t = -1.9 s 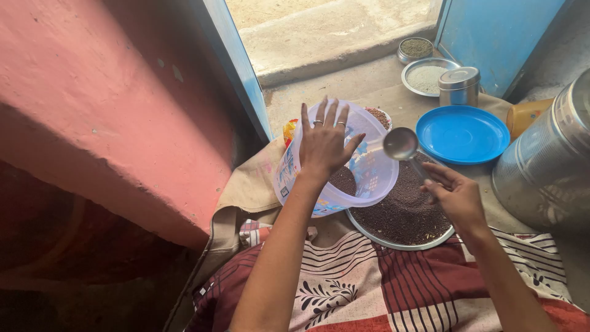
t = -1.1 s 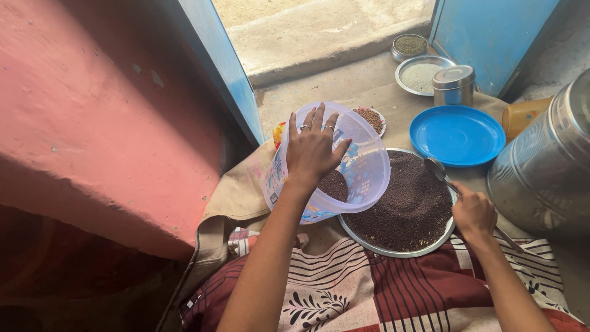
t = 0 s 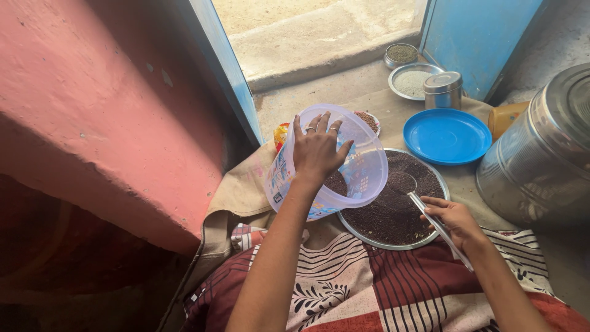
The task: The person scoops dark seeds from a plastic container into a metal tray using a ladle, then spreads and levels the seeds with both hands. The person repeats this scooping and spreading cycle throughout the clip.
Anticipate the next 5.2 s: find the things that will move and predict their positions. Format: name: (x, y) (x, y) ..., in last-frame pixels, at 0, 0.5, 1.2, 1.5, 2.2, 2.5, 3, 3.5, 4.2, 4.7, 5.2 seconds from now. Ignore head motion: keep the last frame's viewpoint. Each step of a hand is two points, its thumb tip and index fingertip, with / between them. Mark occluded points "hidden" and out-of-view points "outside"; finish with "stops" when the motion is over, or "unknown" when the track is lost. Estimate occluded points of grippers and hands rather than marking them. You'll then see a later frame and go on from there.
steel ladle: (428, 214) (427, 190) (403, 178) (432, 186) (430, 227) (418, 223) (433, 207) (409, 185) (407, 176) (429, 190) (413, 205)
left hand: (351, 143)/(338, 120) (352, 142)/(338, 117) (353, 140)/(341, 117) (351, 138)/(339, 118) (356, 137)/(344, 117) (357, 138)/(344, 119) (354, 138)/(343, 121) (350, 141)/(343, 126) (350, 139)/(342, 122) (343, 134)/(335, 118) (347, 132)/(338, 118)
right hand: (425, 209)/(421, 201) (429, 185)/(421, 175) (408, 185)/(402, 166) (439, 196)/(436, 179) (429, 229)/(428, 219) (414, 220)/(413, 211) (429, 202)/(427, 192) (411, 186)/(408, 172) (408, 185)/(407, 167) (428, 194)/(424, 180) (414, 207)/(410, 196)

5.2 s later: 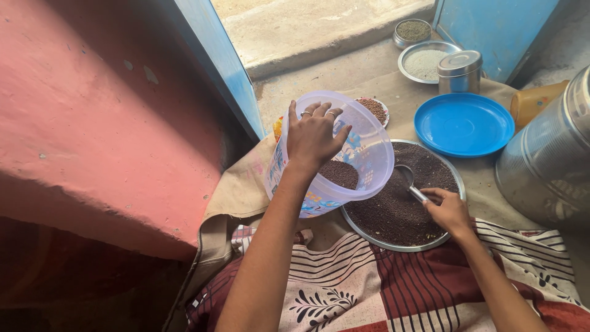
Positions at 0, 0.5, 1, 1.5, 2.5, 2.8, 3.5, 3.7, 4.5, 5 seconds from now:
steel ladle: (424, 200) (436, 210) (458, 200) (417, 176) (428, 210) (411, 225) (434, 215) (441, 204) (409, 175) (449, 171)
left hand: (349, 127)/(339, 112) (352, 135)/(343, 118) (354, 138)/(346, 121) (355, 140)/(347, 124) (353, 130)/(344, 117) (346, 131)/(337, 117) (348, 134)/(341, 120) (349, 135)/(341, 123) (350, 141)/(344, 126) (342, 134)/(336, 122)
right hand: (425, 202)/(422, 191) (433, 208)/(430, 200) (456, 196)/(452, 187) (418, 181)/(413, 163) (423, 216)/(422, 205) (409, 230)/(404, 222) (422, 215)/(422, 203) (435, 208)/(435, 195) (422, 187)/(399, 166) (439, 171)/(439, 149)

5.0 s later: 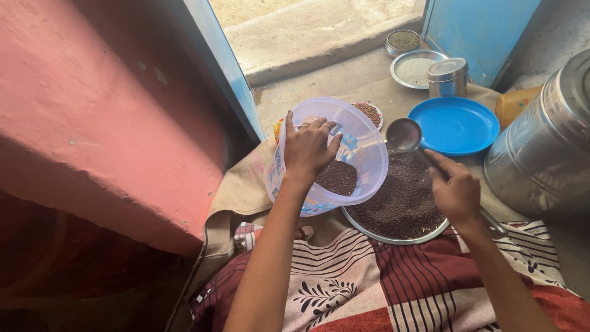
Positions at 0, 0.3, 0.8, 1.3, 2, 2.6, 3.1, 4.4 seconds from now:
steel ladle: (439, 169) (456, 194) (431, 207) (424, 212) (440, 183) (400, 172) (442, 179) (452, 197)
left hand: (340, 135)/(333, 124) (344, 130)/(338, 121) (346, 127)/(340, 119) (348, 131)/(343, 123) (349, 138)/(343, 129) (351, 136)/(346, 128) (342, 130)/(337, 121) (349, 138)/(335, 103)
right hand: (430, 169)/(429, 149) (454, 192)/(446, 178) (428, 208)/(424, 196) (418, 209)/(413, 197) (438, 185)/(433, 170) (410, 183)/(396, 167) (437, 179)/(435, 162) (450, 197)/(441, 186)

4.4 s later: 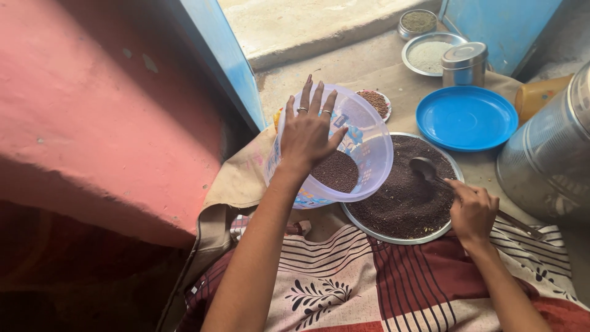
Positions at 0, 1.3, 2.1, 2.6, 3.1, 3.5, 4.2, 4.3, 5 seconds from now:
steel ladle: (459, 193) (450, 193) (416, 160) (444, 167) (476, 176) (469, 162) (446, 190) (461, 189) (425, 218)
left hand: (347, 129)/(333, 91) (350, 136)/(340, 102) (351, 136)/(341, 103) (347, 134)/(337, 107) (348, 131)/(339, 107) (349, 128)/(339, 108) (350, 132)/(340, 114) (350, 134)/(340, 117) (353, 134)/(346, 118)
right hand: (457, 193)/(447, 180) (451, 196)/(443, 185) (412, 161)/(398, 143) (443, 171)/(437, 152) (481, 183)/(469, 165) (462, 162)/(451, 149) (457, 203)/(441, 186) (471, 201)/(456, 184) (419, 211)/(416, 195)

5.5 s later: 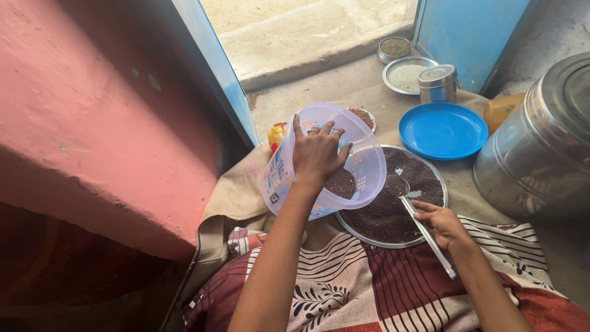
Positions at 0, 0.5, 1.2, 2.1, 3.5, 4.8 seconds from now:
translucent floral plastic container: (324, 162) (324, 162) (326, 163) (326, 157) (323, 144) (324, 143)
steel ladle: (420, 224) (433, 195) (393, 182) (354, 132) stops
left hand: (349, 145)/(341, 132) (350, 145)/(343, 132) (349, 145)/(342, 131) (338, 127)/(329, 116) (327, 111)/(318, 101) (326, 108)/(318, 99)
right hand: (416, 214)/(411, 204) (430, 184)/(423, 172) (381, 185)/(367, 172) (416, 195)/(440, 181) (359, 157)/(362, 147) (358, 163)/(362, 153)

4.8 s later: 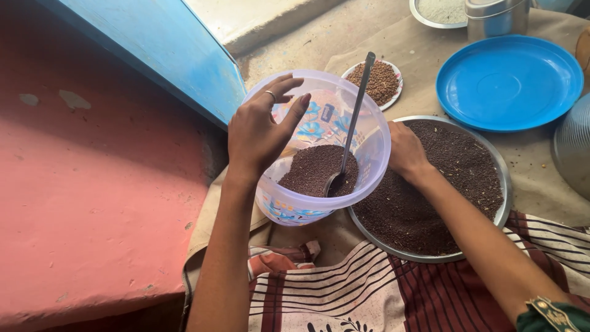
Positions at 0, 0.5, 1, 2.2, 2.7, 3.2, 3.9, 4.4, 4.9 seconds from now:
translucent floral plastic container: (314, 149) (311, 150) (311, 153) (318, 154) (319, 154) (323, 156) (320, 155) (321, 159) (311, 169)
steel ladle: (351, 129) (351, 129) (351, 129) (351, 129) (351, 129) (351, 129) (351, 129) (351, 129) (361, 138)
left hand: (309, 100)/(299, 84) (306, 102)/(298, 87) (312, 101)/(303, 88) (321, 106)/(313, 94) (323, 106)/(317, 94) (331, 109)/(324, 97) (325, 112)/(318, 100) (335, 125)/(329, 108) (337, 147)/(336, 122)
right hand: (375, 145)/(379, 130) (357, 176)/(359, 162) (387, 186)/(387, 171) (354, 209)/(352, 189) (369, 213)/(362, 199) (387, 193)/(385, 182) (392, 210)/(380, 199) (416, 161)/(410, 152) (376, 162)/(349, 152)

